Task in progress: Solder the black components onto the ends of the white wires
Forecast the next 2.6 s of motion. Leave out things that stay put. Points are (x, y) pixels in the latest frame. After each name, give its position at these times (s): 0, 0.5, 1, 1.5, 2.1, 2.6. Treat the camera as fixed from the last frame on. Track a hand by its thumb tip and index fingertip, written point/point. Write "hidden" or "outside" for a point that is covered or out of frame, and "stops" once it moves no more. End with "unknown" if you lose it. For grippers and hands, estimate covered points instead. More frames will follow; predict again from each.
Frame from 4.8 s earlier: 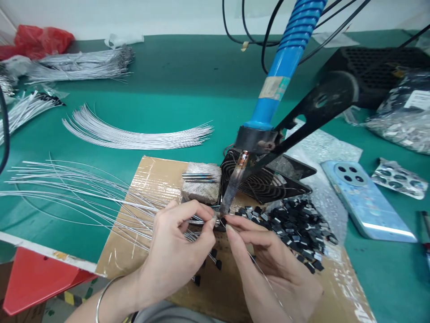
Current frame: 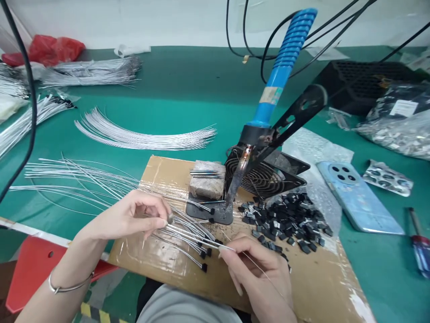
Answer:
thin silver solder wire: (262, 272) (257, 277) (279, 265) (265, 262) stops
pair of white wires: (158, 224) (150, 212) (156, 215) stops
left hand: (167, 225)/(159, 234) (206, 245)/(215, 247) (216, 231)/(210, 239) (216, 231)/(212, 240) stops
right hand: (221, 244)/(225, 263) (220, 247)/(218, 266) (271, 236)/(239, 238) (229, 236)/(222, 231) (232, 238)/(224, 244) (232, 235)/(224, 239)

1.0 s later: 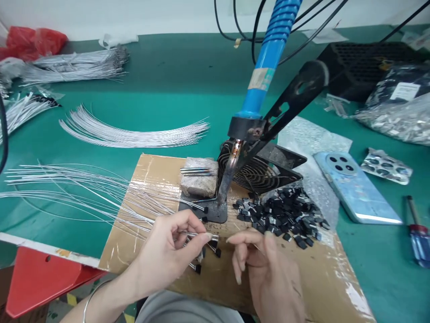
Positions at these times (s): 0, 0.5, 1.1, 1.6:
thin silver solder wire: (274, 266) (259, 267) (262, 264) (262, 264)
right hand: (266, 236)/(232, 239) (221, 239)/(214, 233) (224, 241)/(217, 247) (224, 238)/(217, 242)

